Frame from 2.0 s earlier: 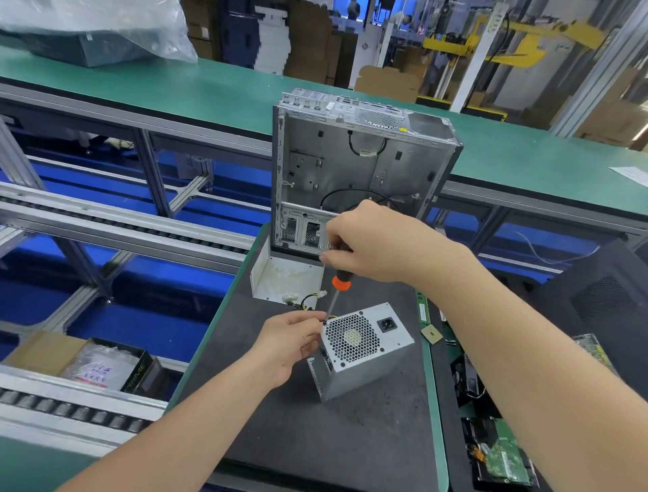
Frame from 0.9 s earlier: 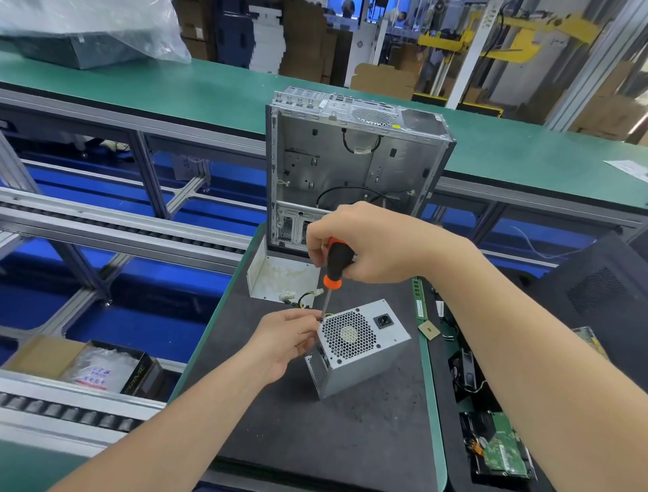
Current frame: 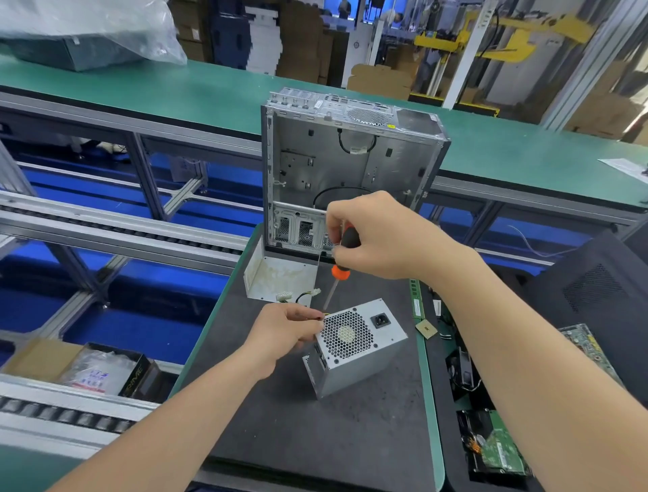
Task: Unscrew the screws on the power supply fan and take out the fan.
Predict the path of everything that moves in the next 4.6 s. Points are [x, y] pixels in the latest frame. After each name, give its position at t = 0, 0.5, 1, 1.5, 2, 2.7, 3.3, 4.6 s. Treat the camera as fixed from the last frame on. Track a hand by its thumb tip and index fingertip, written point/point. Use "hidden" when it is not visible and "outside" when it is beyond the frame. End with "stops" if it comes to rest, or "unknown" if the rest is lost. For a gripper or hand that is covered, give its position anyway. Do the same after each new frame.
orange and black screwdriver: [341, 271] [355, 271] [353, 276] [376, 271] [386, 273] [380, 273] [378, 266] [371, 270]
small black screw: [321, 320] [296, 333] [275, 344] hidden hidden hidden hidden hidden
left hand: [322, 325]/[321, 318] [318, 313]/[316, 313] [274, 349]/[274, 343] [316, 300]/[321, 306] [344, 305]/[359, 307] [349, 303]/[359, 306] [350, 303]/[363, 304] [349, 303]/[363, 303]
right hand: [339, 246]/[338, 241] [355, 246]/[355, 243] [353, 253]/[354, 248] [381, 248]/[378, 246] [390, 252]/[388, 249] [383, 251]/[383, 248] [380, 248]/[377, 238] [384, 257]/[365, 243]

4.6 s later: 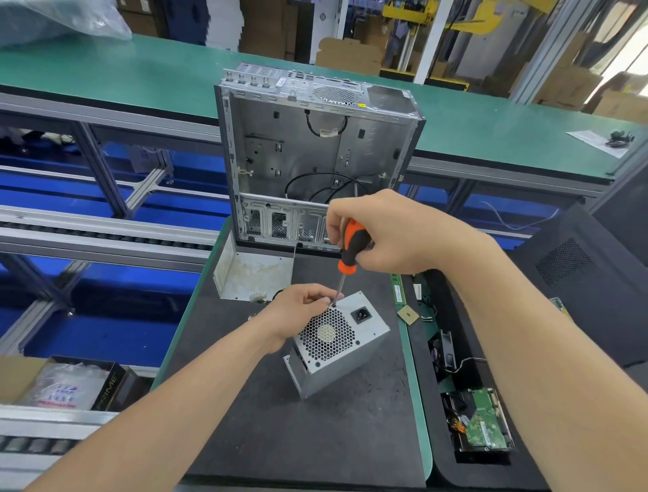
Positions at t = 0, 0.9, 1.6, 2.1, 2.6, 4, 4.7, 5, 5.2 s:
orange and black screwdriver: [347, 267] [348, 267] [345, 270] [348, 268] [353, 269] [355, 267] [372, 261] [349, 270] [322, 273]
small black screw: [334, 306] [337, 304] [336, 304] [335, 307] [336, 309] [337, 303] [340, 293] [283, 311] [244, 323]
left hand: [327, 299]/[342, 298] [339, 306]/[336, 304] [339, 306]/[333, 304] [326, 310]/[334, 304] [326, 310]/[339, 305] [339, 304]/[333, 304] [333, 292]/[326, 285] [274, 274]/[269, 293] [239, 323]/[235, 331]
right hand: [361, 252]/[340, 239] [355, 253]/[335, 238] [362, 259]/[339, 251] [345, 255]/[338, 247] [324, 238]/[364, 234] [345, 245]/[350, 238] [379, 243]/[364, 235] [357, 246]/[348, 242] [326, 249]/[318, 244]

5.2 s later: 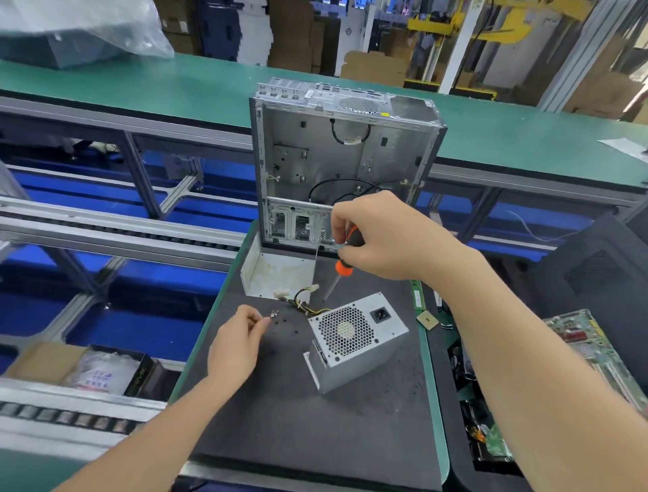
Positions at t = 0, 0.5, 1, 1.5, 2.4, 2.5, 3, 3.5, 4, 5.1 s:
orange and black screwdriver: [344, 268] [339, 278] [366, 309] [377, 328] [372, 326] [372, 328] [358, 332] stops
left hand: [264, 317]/[260, 324] [271, 328]/[273, 330] [326, 364]/[327, 338] [326, 367]/[333, 347] [327, 362]/[345, 349] [326, 364]/[346, 352] [326, 365]/[341, 352] [326, 365]/[341, 355] [324, 369]/[342, 355] [329, 365]/[342, 352]
right hand: [348, 245]/[341, 241] [343, 254]/[338, 251] [365, 282]/[362, 282] [378, 300]/[376, 300] [373, 297]/[372, 298] [372, 298]/[370, 297] [335, 301]/[349, 290] [354, 313]/[341, 307] [355, 320]/[339, 311] [339, 316]/[343, 297]

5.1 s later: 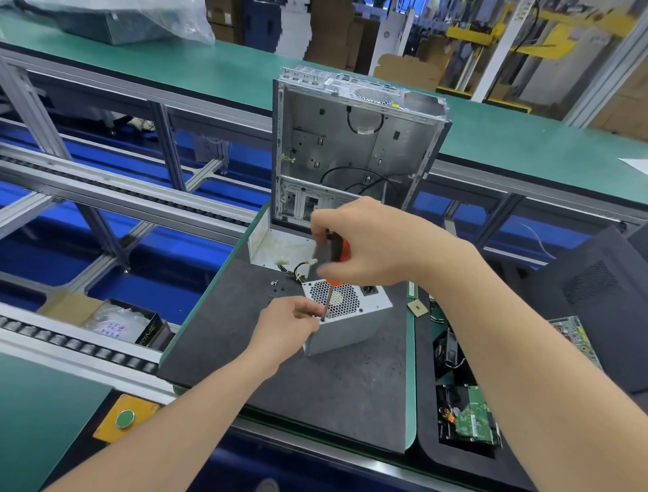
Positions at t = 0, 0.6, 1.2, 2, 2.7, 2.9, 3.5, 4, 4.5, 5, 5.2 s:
orange and black screwdriver: [335, 279] [341, 278] [340, 278] [336, 278] [345, 277] [350, 264] [361, 256] [382, 257] [394, 273] stops
small black screw: [323, 319] [325, 317] [325, 317] [324, 317] [325, 314] [311, 315] [270, 293] hidden hidden hidden hidden
left hand: [314, 321]/[327, 311] [325, 319]/[325, 316] [326, 320]/[325, 317] [326, 320]/[323, 314] [329, 316]/[322, 317] [330, 312]/[322, 317] [269, 293]/[273, 290] [297, 263]/[305, 262] [346, 295]/[364, 294] [346, 296]/[367, 304] [347, 297]/[361, 291]
right hand: [322, 264]/[327, 249] [328, 261]/[339, 250] [322, 268]/[335, 247] [349, 265]/[323, 259] [353, 267]/[336, 254] [354, 253]/[342, 239] [366, 245]/[360, 235] [385, 243]/[381, 234] [398, 255]/[394, 252] [397, 255]/[396, 253] [388, 256]/[391, 243]

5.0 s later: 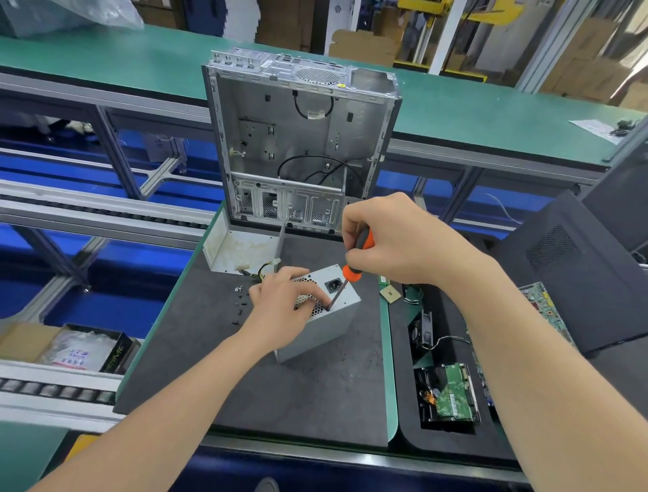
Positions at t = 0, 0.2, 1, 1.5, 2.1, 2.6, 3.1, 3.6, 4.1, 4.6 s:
orange and black screwdriver: [351, 272] [346, 271] [337, 266] [333, 269] [333, 268] [344, 268] stops
left hand: [310, 297]/[332, 303] [312, 297]/[325, 290] [312, 295]/[281, 265] [310, 299]/[320, 287] [305, 297]/[322, 287] [303, 296]/[330, 299] [299, 298]/[328, 301] [300, 298]/[328, 301] [300, 297]/[328, 301] [308, 296]/[320, 297]
right hand: [353, 251]/[351, 249] [344, 254]/[344, 239] [316, 250]/[336, 232] [345, 258]/[328, 250] [337, 255]/[326, 252] [322, 239]/[354, 237] [313, 244]/[340, 234] [320, 247]/[346, 240] [332, 253]/[336, 244] [329, 242]/[335, 238]

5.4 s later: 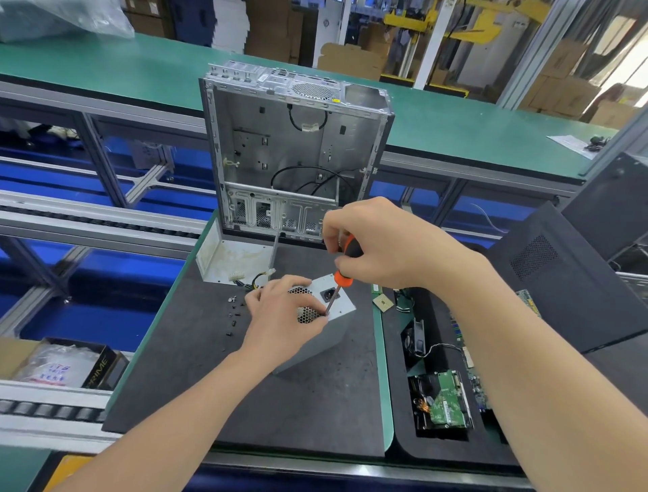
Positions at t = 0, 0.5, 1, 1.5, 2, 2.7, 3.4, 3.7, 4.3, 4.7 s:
orange and black screwdriver: [343, 278] [362, 270] [366, 272] [366, 276] [368, 278] [358, 280] [344, 281] [339, 282] [340, 278] [344, 274]
left hand: [329, 316]/[327, 318] [329, 308]/[314, 309] [331, 301]/[313, 300] [324, 316]/[323, 319] [316, 300]/[315, 304] [312, 313]/[327, 314] [314, 314]/[324, 296] [297, 309]/[270, 309] [298, 322]/[298, 317] [296, 319]/[300, 315]
right hand: [341, 254]/[333, 250] [360, 244]/[356, 240] [365, 246]/[360, 244] [365, 251]/[362, 248] [368, 251]/[363, 247] [356, 254]/[354, 251] [343, 261]/[336, 250] [316, 249]/[333, 240] [334, 252]/[333, 245] [341, 247]/[339, 240]

